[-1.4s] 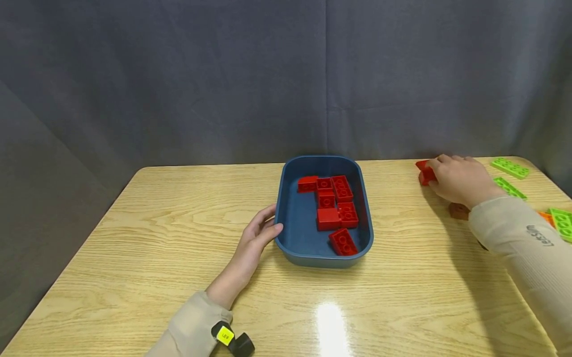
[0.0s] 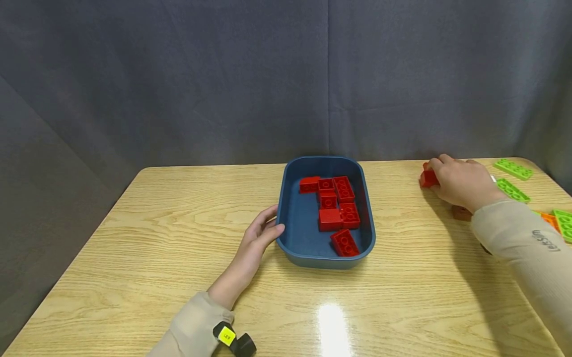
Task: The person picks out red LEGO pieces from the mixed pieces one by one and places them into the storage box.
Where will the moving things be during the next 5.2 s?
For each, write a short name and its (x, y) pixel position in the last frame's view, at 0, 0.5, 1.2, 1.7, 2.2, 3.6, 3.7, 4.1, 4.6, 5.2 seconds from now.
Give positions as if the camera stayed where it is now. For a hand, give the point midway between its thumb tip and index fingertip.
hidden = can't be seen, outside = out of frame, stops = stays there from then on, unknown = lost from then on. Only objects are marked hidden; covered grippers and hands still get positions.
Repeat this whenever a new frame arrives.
long red LEGO brick: (430, 178) (419, 177) (399, 179) (375, 190) (355, 202) (327, 247) stops
right hand: (426, 178) (415, 177) (390, 179) (364, 190) (344, 203) (327, 234) (328, 233) (340, 213) (368, 183) (388, 171)

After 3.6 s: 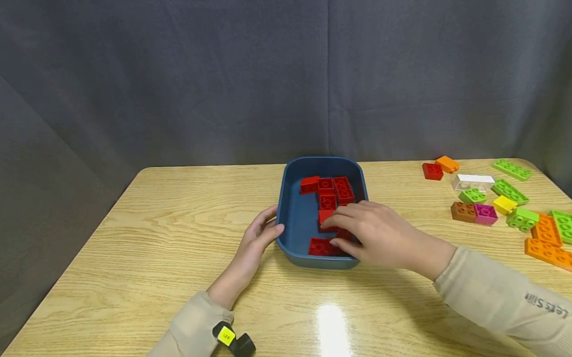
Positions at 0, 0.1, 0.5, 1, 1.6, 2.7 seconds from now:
right hand: (327, 234) (327, 233) (340, 214) (367, 184) (388, 172) (417, 172)

